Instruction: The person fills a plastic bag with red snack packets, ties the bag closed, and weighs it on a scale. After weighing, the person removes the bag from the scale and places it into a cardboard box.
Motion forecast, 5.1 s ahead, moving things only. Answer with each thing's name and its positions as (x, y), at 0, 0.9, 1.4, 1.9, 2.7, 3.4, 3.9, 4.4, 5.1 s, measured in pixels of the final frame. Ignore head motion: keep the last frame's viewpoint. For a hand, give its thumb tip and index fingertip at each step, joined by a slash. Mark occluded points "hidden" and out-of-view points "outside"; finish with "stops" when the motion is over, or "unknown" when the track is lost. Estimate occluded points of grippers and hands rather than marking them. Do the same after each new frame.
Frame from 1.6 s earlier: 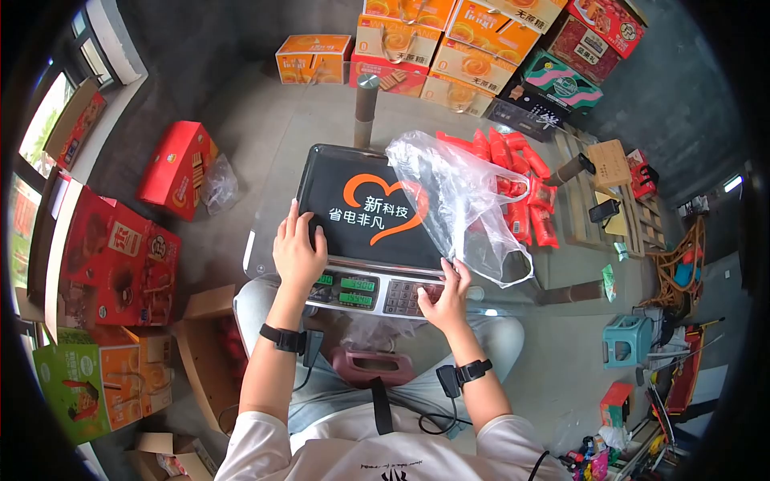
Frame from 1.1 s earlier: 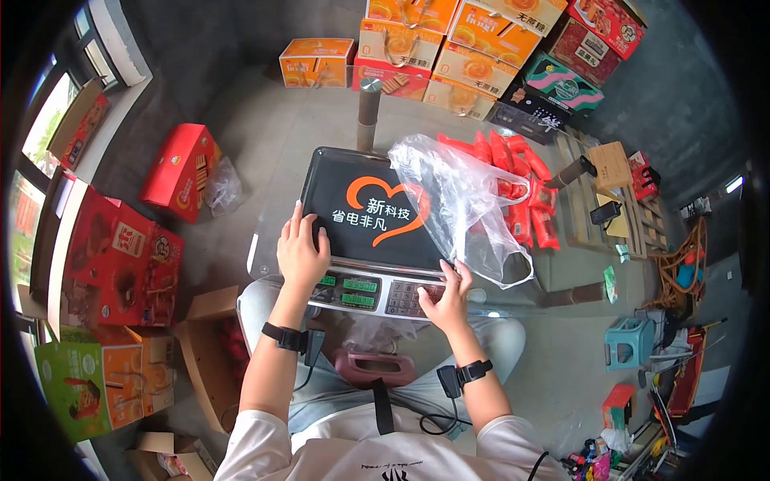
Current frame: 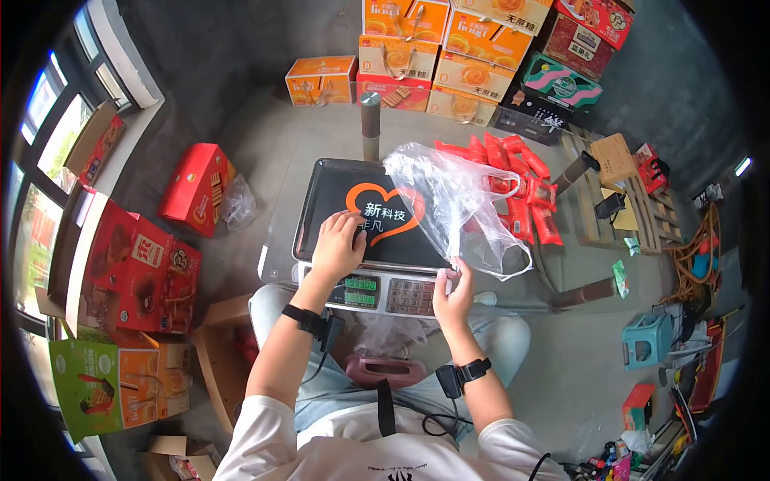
clear plastic bag: (452, 201) (452, 193) (390, 191) (400, 191) (403, 194) (393, 196) (358, 183) (351, 174) (394, 168)
handful of red snack packets: hidden hidden hidden (473, 192) (482, 190) (382, 262) (440, 202) (376, 227) (346, 182)
left hand: (360, 233)/(361, 220) (361, 241)/(357, 219) (364, 243)/(345, 210) (344, 232)/(338, 231) (352, 239)/(347, 232) (341, 235)/(342, 231) (348, 239)/(343, 241) (339, 234)/(343, 232) (326, 231)/(333, 238)
right hand: (439, 274)/(458, 258) (507, 234)/(503, 238) (406, 253)/(415, 252) (495, 221)/(481, 221) (471, 204)/(500, 194) (397, 278)/(391, 224) (442, 209)/(456, 185) (392, 239)/(387, 197) (444, 178)/(453, 172)

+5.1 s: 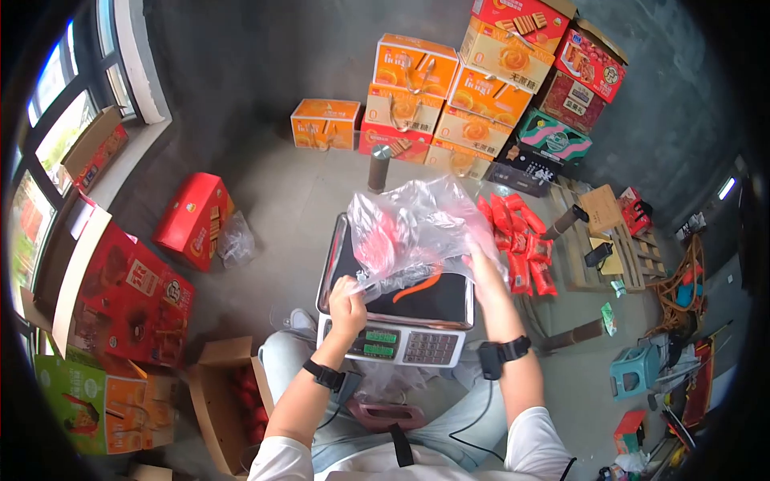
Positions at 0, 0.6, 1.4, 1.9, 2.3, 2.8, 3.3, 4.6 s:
handful of red snack packets: hidden (517, 267) (522, 296) (431, 277) (419, 241) stops
handful of red snack packets: (494, 280) (494, 280) (494, 280) (494, 280) (494, 280) (494, 280) (490, 291) (447, 264)
left hand: (357, 287)/(361, 294) (378, 289)/(374, 290) (380, 288)/(374, 290) (380, 289)/(374, 290) (380, 287)/(374, 289) (381, 283)/(375, 289) (380, 282)/(374, 288) (378, 291)/(375, 294)
right hand: (467, 241)/(471, 234) (502, 291)/(509, 287) (521, 288)/(532, 287) (423, 278)/(452, 245) (444, 239)/(446, 238) (485, 257)/(496, 254) (487, 288)/(490, 289) (507, 295)/(501, 297)

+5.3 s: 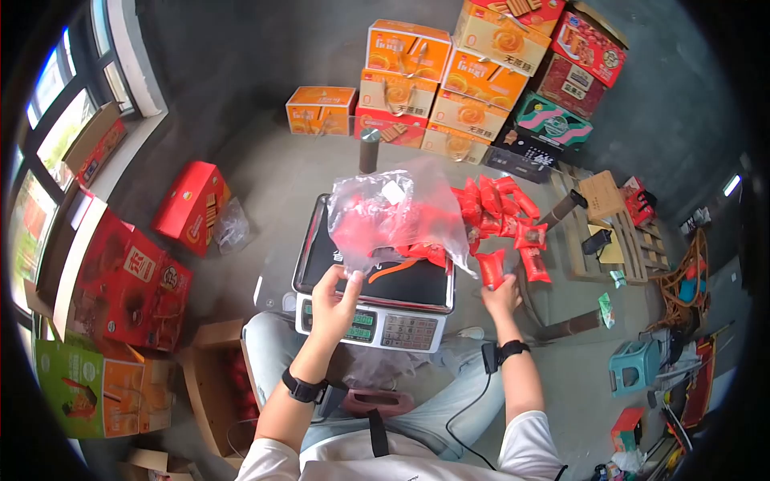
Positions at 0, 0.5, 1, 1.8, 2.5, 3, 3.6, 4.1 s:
clear plastic bag: (395, 219) (384, 230) (385, 239) (377, 242) (370, 256) (363, 249) (373, 214) (376, 245)
handful of red snack packets: (426, 247) (422, 264) (417, 286) (408, 286) hidden hidden hidden hidden
red snack packet: (492, 268) (396, 274) (385, 271) (379, 276) hidden hidden hidden hidden
red snack packet: hidden (469, 236) (469, 236) (475, 272) (372, 291) (355, 274) hidden hidden
left hand: (359, 275)/(356, 281) (375, 306)/(372, 269) (341, 298)/(339, 248) (340, 323)/(347, 279) (332, 331)/(328, 333) (318, 299)/(319, 294) (281, 147)/(288, 158) (320, 267)/(313, 262)
right hand: (488, 287)/(506, 278) (393, 279)/(412, 260) (473, 253)/(477, 247) (472, 285)/(488, 282) (382, 306)/(395, 285) (372, 292)/(380, 279) (475, 194)/(482, 191) (458, 276)/(477, 264)

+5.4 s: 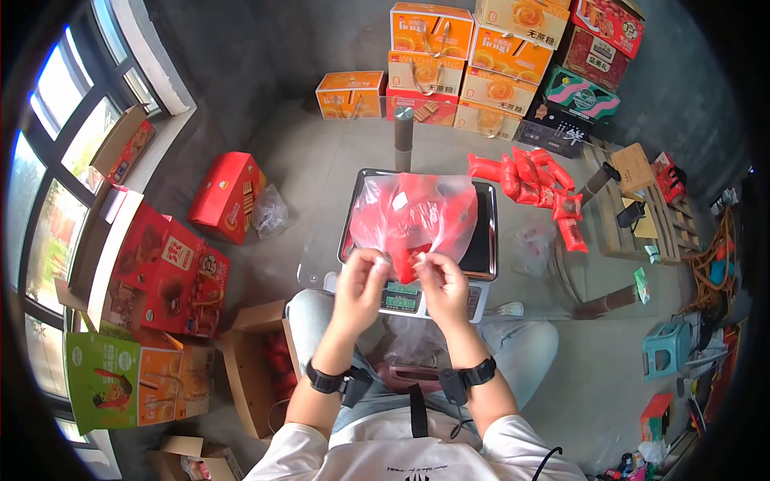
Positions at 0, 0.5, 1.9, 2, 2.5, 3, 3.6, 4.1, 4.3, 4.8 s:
clear plastic bag: (411, 219) (417, 226) (415, 224) (416, 223) (415, 209) (405, 196) (418, 213) (418, 219) stops
left hand: (385, 265)/(385, 262) (418, 275)/(415, 262) (423, 280)/(419, 275) (423, 274)/(418, 270) (406, 139)/(397, 147) (351, 167)/(343, 175) (381, 224)/(374, 229) (381, 233)/(375, 236) stops
right hand: (412, 272)/(415, 261) (425, 284)/(427, 273) (432, 302)/(426, 283) (429, 297)/(426, 281) (437, 153)/(450, 165) (477, 180)/(484, 194) (462, 232)/(463, 234) (458, 239)/(459, 235) stops

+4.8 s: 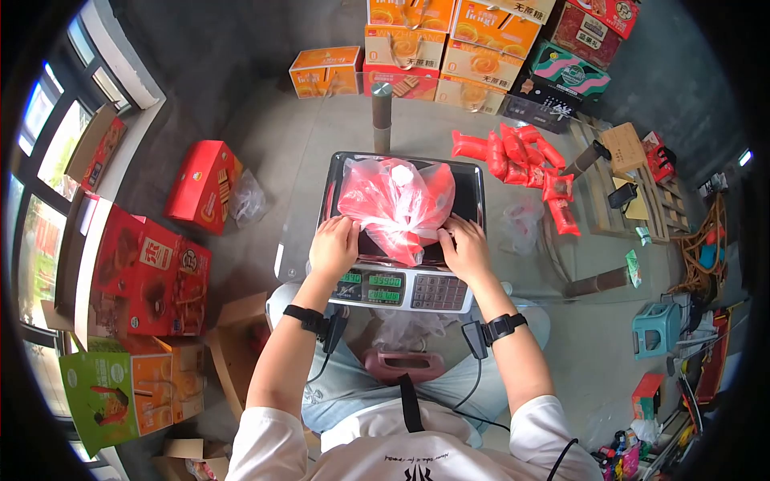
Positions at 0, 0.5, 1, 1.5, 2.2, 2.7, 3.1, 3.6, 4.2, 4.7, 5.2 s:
clear plastic bag: (396, 206) (396, 205) (396, 205) (396, 205) (395, 199) (313, 283) (232, 362) (262, 386) (263, 404) (270, 387) (266, 387)
left hand: (356, 225)/(350, 230) (310, 211)/(312, 208) (272, 243)/(274, 245) (273, 246)/(275, 249) (418, 247)/(409, 230) (266, 318)/(263, 300) (207, 386)/(201, 375) (235, 398)/(232, 395) (236, 410)/(242, 402) (242, 396)/(242, 394) (259, 402)/(254, 395)
right hand: (443, 231)/(443, 223) (493, 225)/(498, 216) (557, 273)/(560, 275) (550, 275)/(552, 278) (541, 275)/(544, 275) (500, 283)/(503, 277) (259, 365)/(258, 360) (228, 375)/(233, 378) (230, 397)/(236, 399) (265, 403)/(268, 390) (277, 402)/(277, 401)

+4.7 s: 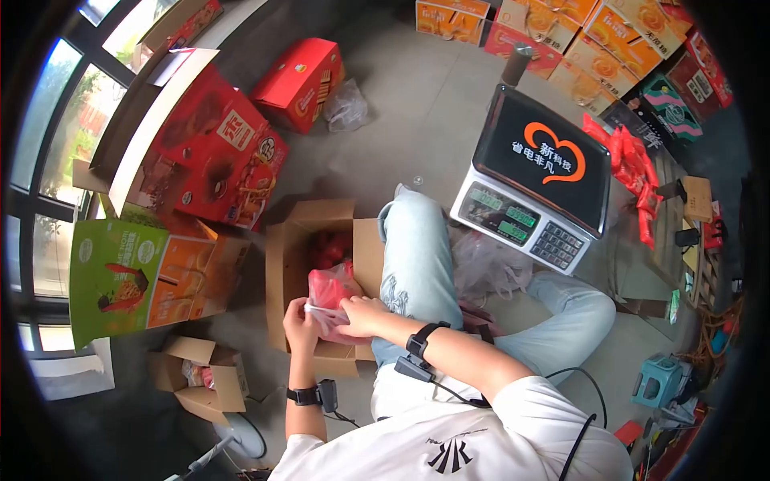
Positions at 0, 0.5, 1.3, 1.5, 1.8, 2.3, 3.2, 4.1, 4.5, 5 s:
clear plastic bag: (333, 301) (326, 301) (312, 293) (313, 294) (313, 289) (328, 317) (328, 315) (312, 312) (324, 323) (312, 315)
left hand: (310, 304)/(310, 301) (321, 315)/(319, 305) (321, 318)/(334, 320) (359, 322)/(364, 324) (365, 323)/(368, 324) (329, 333)/(328, 338) (317, 321)/(319, 329) (297, 325)/(296, 326) (344, 352)/(329, 335) (309, 340)/(300, 339)
right hand: (337, 317)/(344, 303) (349, 319)/(348, 318) (349, 315)/(348, 313) (349, 317)/(349, 315) (344, 313)/(345, 312) (342, 305)/(346, 303) (348, 326)/(350, 324) (341, 299)/(343, 305) (340, 306)/(341, 316) (341, 303)/(346, 303)

